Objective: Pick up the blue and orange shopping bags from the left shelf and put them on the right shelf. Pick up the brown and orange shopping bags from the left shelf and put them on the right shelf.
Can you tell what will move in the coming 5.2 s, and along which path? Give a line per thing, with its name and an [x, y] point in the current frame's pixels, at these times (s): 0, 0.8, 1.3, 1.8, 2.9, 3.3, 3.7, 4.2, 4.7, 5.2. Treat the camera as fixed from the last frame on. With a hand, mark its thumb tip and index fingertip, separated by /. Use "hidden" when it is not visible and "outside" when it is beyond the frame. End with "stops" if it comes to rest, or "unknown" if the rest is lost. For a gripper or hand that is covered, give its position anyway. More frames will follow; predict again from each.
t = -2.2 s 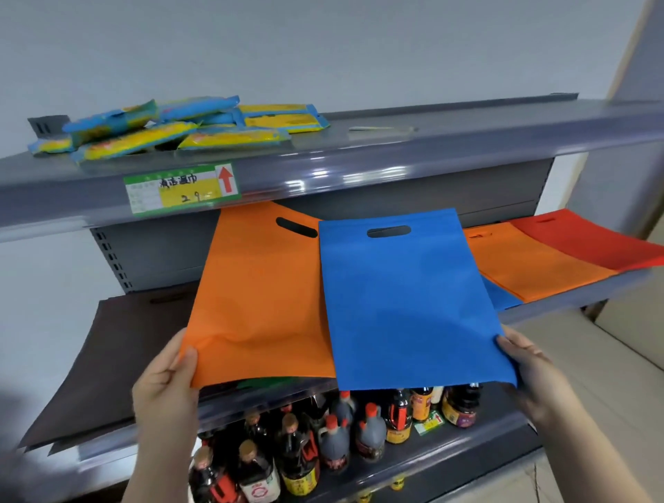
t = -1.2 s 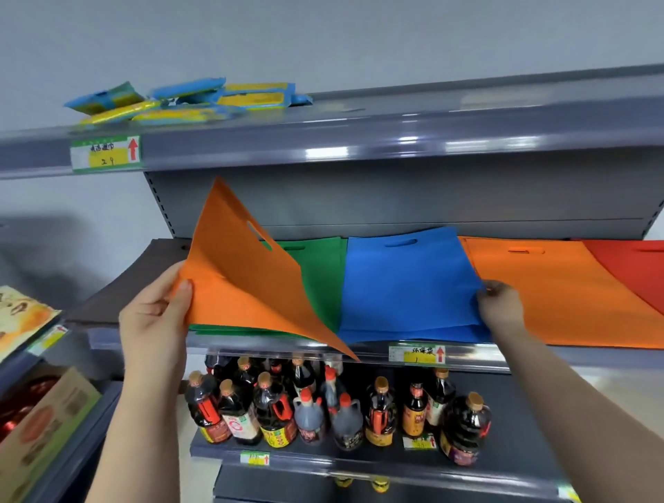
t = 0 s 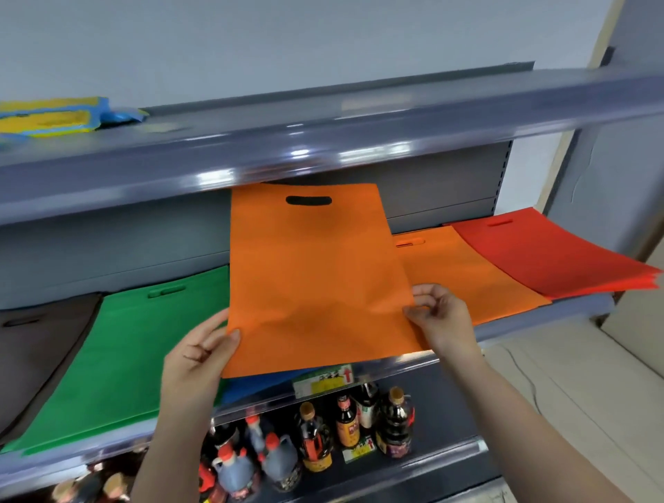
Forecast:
orange shopping bag: [314, 278] [473, 273] [475, 272] hidden hidden hidden hidden hidden hidden hidden
left hand: [239, 334]/[235, 307] [416, 311]/[404, 305] [362, 340]/[343, 319] outside unknown
right hand: [407, 309]/[407, 297] [534, 282]/[525, 271] [442, 275]/[426, 257] [75, 423]/[44, 388] unknown

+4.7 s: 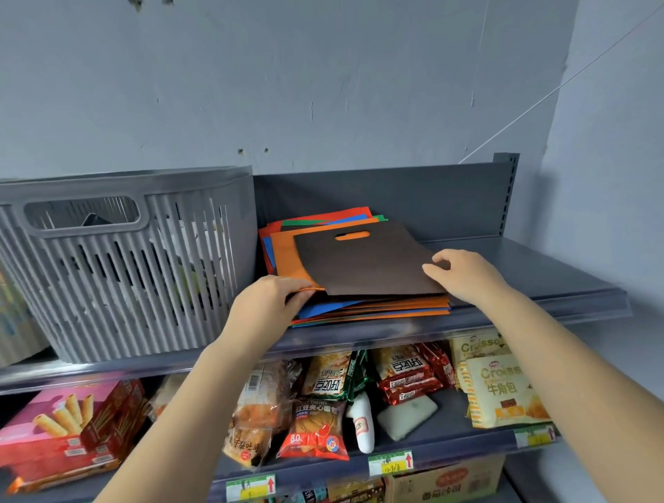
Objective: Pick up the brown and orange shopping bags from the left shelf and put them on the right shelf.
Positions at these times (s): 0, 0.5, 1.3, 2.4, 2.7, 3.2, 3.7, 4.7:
brown shopping bag: [368, 259] [375, 263] [387, 277] outside outside outside outside outside
orange shopping bag: [293, 257] [295, 249] [293, 264] [535, 377] outside outside outside hidden
left hand: [309, 286]/[314, 276] [302, 242]/[295, 279] [256, 335]/[254, 307] [421, 424]/[420, 387] [490, 460]/[486, 416] [554, 463]/[550, 417] [515, 422]/[528, 392] unknown
right hand: [424, 261]/[431, 256] [442, 265]/[452, 254] [493, 310]/[493, 292] unknown

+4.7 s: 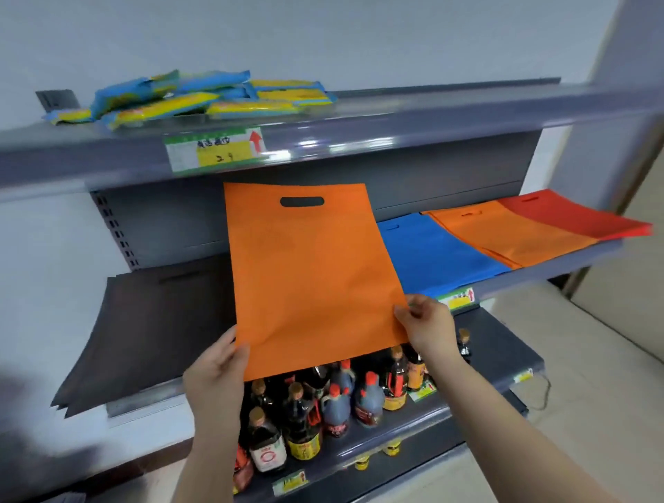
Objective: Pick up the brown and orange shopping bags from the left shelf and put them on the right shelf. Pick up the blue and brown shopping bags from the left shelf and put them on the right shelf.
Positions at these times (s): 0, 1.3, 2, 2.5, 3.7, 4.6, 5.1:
orange shopping bag: [311, 278] [497, 226] [487, 239] [487, 239] hidden hidden hidden
left hand: [244, 346]/[238, 320] [488, 238]/[497, 230] [498, 250]/[480, 250] [414, 310]/[388, 296] unknown
right hand: [396, 306]/[392, 305] [572, 227]/[568, 225] [532, 225]/[521, 213] [442, 251]/[414, 230] unknown

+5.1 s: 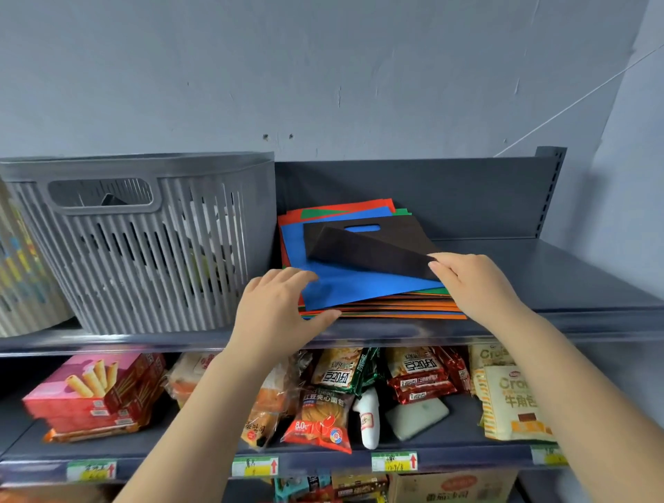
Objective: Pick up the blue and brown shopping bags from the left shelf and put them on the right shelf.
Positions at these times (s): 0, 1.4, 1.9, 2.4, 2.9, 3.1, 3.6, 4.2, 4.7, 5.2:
brown shopping bag: [373, 247] [380, 273] [500, 361] outside outside outside outside stops
blue shopping bag: [348, 278] [311, 231] [352, 293] [489, 425] outside outside outside hidden hidden hidden
left hand: [341, 308]/[317, 276] [283, 303]/[293, 282] [295, 336]/[306, 326] [385, 382]/[401, 400] [543, 454]/[579, 474] [564, 464]/[595, 472] [522, 445]/[557, 484] outside unknown
right hand: [434, 259]/[425, 250] [479, 302]/[480, 286] unknown

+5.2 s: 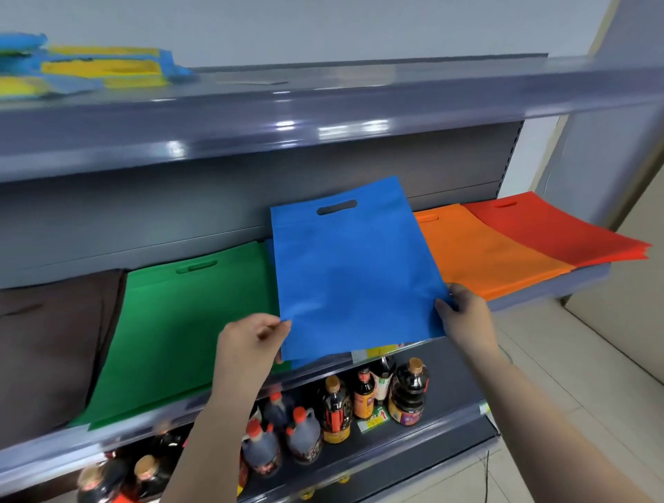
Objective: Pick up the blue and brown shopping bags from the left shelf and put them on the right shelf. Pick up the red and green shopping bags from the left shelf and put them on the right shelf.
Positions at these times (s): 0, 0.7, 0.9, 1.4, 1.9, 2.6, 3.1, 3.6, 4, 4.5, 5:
blue shopping bag: [353, 272] [298, 273] stops
left hand: [286, 322]/[289, 330] [300, 306]/[294, 310] [287, 316]/[259, 300] outside unknown
right hand: [442, 302]/[431, 287] [395, 258]/[392, 236] [346, 251]/[332, 230] [40, 446]/outside unknown

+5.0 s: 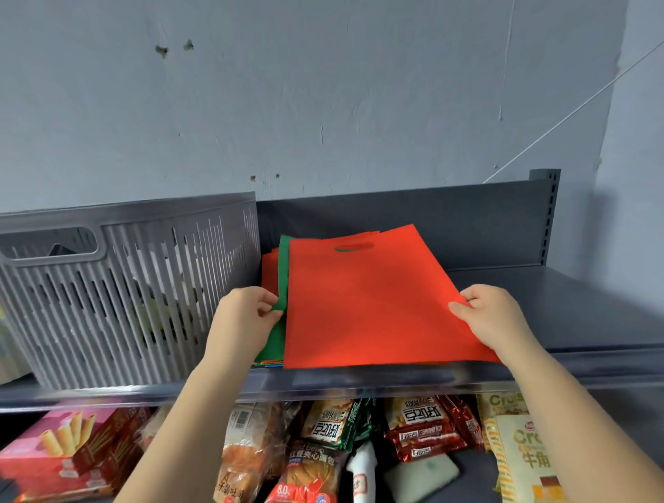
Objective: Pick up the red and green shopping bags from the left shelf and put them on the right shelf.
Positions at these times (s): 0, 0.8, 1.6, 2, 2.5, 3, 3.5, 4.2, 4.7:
red shopping bag: [373, 301] [486, 387] hidden hidden hidden hidden hidden hidden hidden
green shopping bag: [280, 301] [335, 327] outside outside hidden hidden hidden hidden hidden
left hand: [277, 309]/[272, 296] [266, 375]/[263, 360] outside unknown
right hand: [449, 301]/[451, 305] outside/[610, 470] unknown

